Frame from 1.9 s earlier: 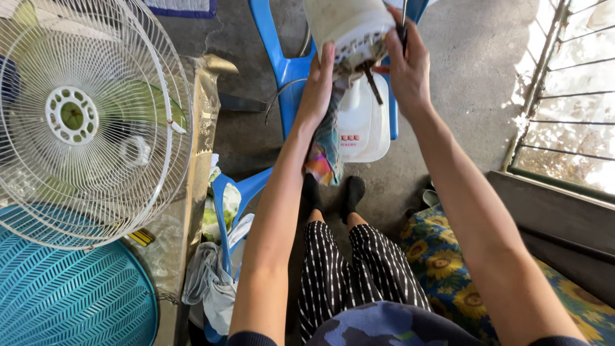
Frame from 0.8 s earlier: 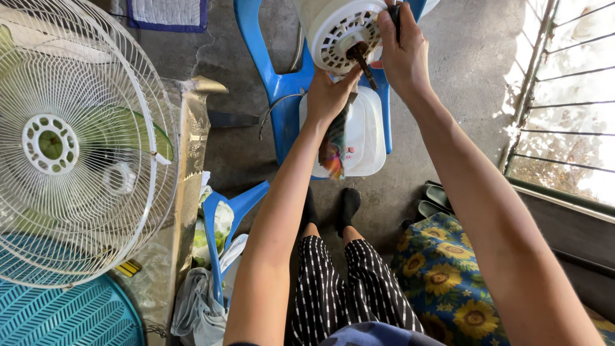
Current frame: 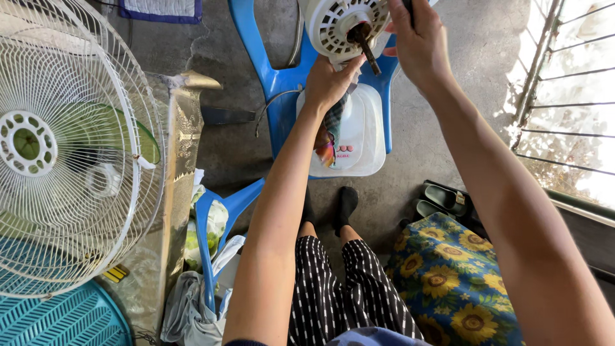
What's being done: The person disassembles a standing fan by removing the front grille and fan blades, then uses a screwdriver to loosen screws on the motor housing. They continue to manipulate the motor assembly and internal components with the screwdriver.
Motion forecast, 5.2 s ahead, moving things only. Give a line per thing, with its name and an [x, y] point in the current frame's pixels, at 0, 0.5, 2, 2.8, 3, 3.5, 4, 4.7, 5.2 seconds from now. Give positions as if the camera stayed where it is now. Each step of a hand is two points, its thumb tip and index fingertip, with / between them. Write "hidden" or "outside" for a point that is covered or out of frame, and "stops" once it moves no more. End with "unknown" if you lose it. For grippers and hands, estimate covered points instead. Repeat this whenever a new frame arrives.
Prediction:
black-handled screwdriver: [408, 8] [396, 57] [380, 46] [375, 39] [371, 38] [367, 39] [372, 37] [377, 48] [377, 49]
multicolored cloth rag: [330, 131] [335, 133] [340, 132] [343, 129] stops
right hand: outside [409, 77]/[403, 51] [388, 59]/[381, 41] [385, 70]/[387, 45] [386, 76]/[387, 47] [377, 76]/[380, 49] [378, 62]/[380, 41] [380, 63]/[372, 39] [382, 74]/[374, 35]

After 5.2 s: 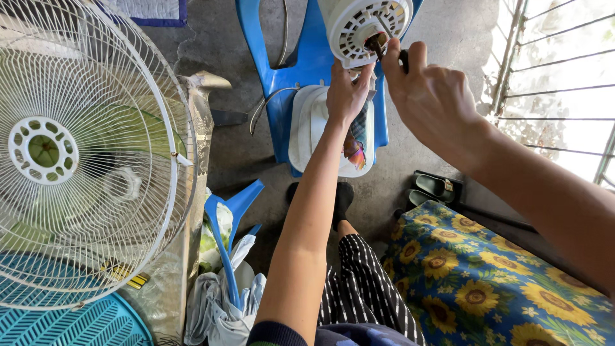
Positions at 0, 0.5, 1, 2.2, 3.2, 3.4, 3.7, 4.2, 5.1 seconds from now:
right hand: [406, 78]/[398, 40] [412, 63]/[401, 52] [411, 61]/[402, 46] [413, 62]/[394, 51] [402, 85]/[395, 43] [406, 67]/[413, 44] [413, 69]/[397, 54] [410, 56]/[406, 49] [413, 64]/[394, 42]

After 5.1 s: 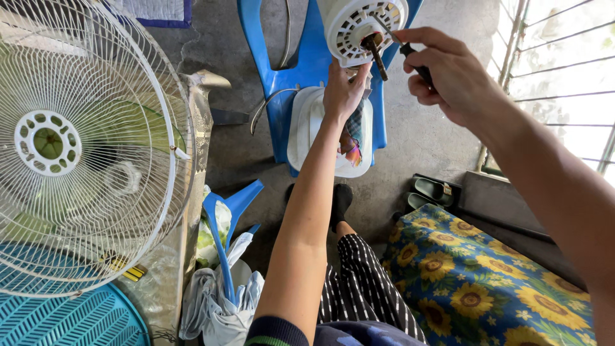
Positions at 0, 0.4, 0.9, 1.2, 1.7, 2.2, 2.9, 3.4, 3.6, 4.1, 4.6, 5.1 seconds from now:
white fan body with motor housing: [361, 22] [361, 19] outside outside outside outside outside outside outside outside stops
black-handled screwdriver: [406, 50] [401, 37] [402, 21] [400, 13] [401, 10] [415, 15] outside outside [404, 7] [412, 19] [407, 21] [406, 25]
multicolored cloth rag: [353, 134] [353, 129] [351, 121] [355, 119] [348, 122] [347, 123] [349, 125] [364, 135] [364, 126] [367, 111] [366, 112] [357, 109]
left hand: [370, 62]/[349, 46] [369, 56]/[346, 41] [368, 50]/[345, 35] [367, 47]/[345, 35] [372, 45]/[355, 33] [376, 49]/[351, 37] [372, 38]/[357, 44] [384, 36]/[396, 50] [396, 27]/[394, 49] [403, 21]/[406, 27] [405, 15]/[406, 32] [401, 14]/[404, 32]
right hand: [414, 60]/[395, 37] [406, 47]/[397, 26] [409, 29]/[399, 9] [405, 22]/[400, 2] [406, 35]/outside [425, 15]/[413, 4] [411, 27]/[408, 1] [408, 38]/outside [406, 26]/outside [415, 21]/outside [412, 25]/[426, 17] [416, 32]/[422, 20]

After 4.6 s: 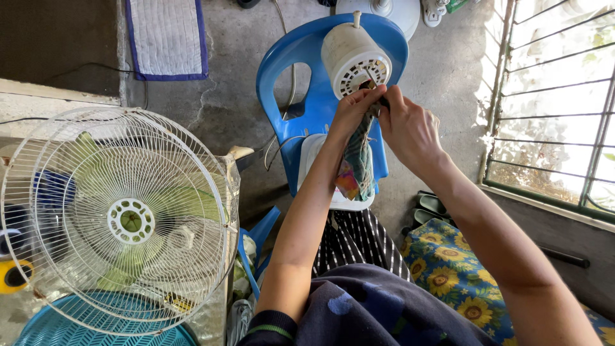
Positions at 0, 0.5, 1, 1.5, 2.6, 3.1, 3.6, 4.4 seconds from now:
multicolored cloth rag: [357, 160] [349, 157] [350, 157] [348, 158] [359, 151] [366, 148] stops

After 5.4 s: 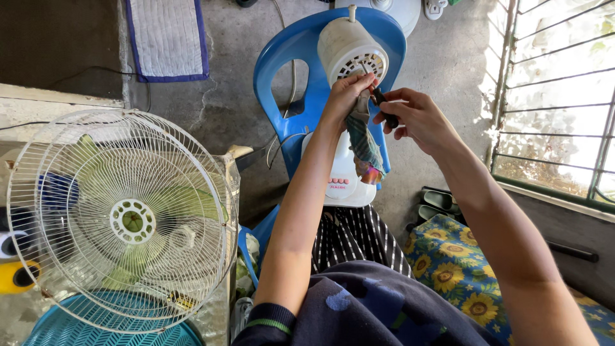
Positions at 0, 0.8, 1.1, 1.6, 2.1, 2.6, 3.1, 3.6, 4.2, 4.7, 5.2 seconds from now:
black-handled screwdriver: [381, 99] [381, 100] [383, 98] [379, 96] [383, 94] [382, 94] [383, 100] [377, 97] [376, 98] [374, 99] [370, 106]
right hand: [386, 103]/[381, 100] [389, 103]/[383, 94] [384, 106]/[388, 94] [377, 107]/[384, 93] [385, 110]/[389, 92] [382, 107]/[384, 92] [383, 111]/[382, 91] [377, 111]/[383, 89] [376, 116]/[385, 95] [371, 119]/[380, 95] [383, 68]/[377, 62]

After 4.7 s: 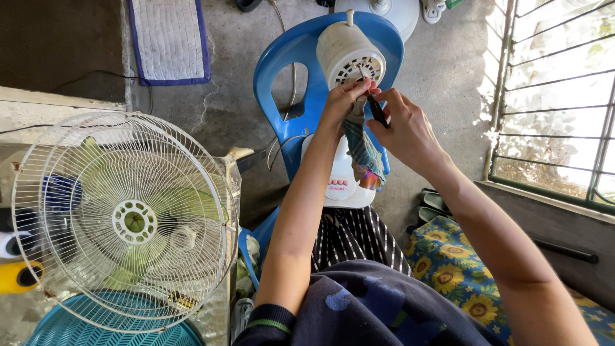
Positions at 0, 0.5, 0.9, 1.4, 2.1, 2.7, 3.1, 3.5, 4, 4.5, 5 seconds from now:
white fan body with motor housing: [351, 56] [352, 57] [354, 56] [355, 57] [376, 57] [373, 55] [357, 69] [360, 80] [355, 80] [357, 87] [348, 102]
black-handled screwdriver: [373, 103] [369, 110] [368, 113] [370, 111] [330, 94] [335, 90] [321, 105] [319, 108] [317, 108] [324, 123] [326, 141]
multicolored cloth rag: [363, 148] [363, 152] [364, 155] [363, 155] [356, 146] [358, 150] [342, 161] [339, 163] [343, 162] [358, 170] [359, 185]
left hand: [367, 80]/[375, 85] [365, 86]/[372, 85] [366, 88]/[376, 87] [362, 85]/[374, 85] [333, 93]/[340, 98] [336, 95]/[346, 99] [322, 105]/[332, 111] [343, 94]/[328, 112] [340, 94]/[329, 111] [345, 107]/[336, 124] [346, 126]/[336, 136]
right hand: [369, 123]/[378, 99] [381, 73]/[375, 67] [376, 68]/[372, 63] [373, 117]/[383, 94] [393, 61]/[393, 56] [385, 75]/[392, 58] [372, 98]/[384, 64] [370, 114]/[384, 72] [369, 118]/[375, 117] [375, 127]/[381, 119] [378, 137]/[378, 126]

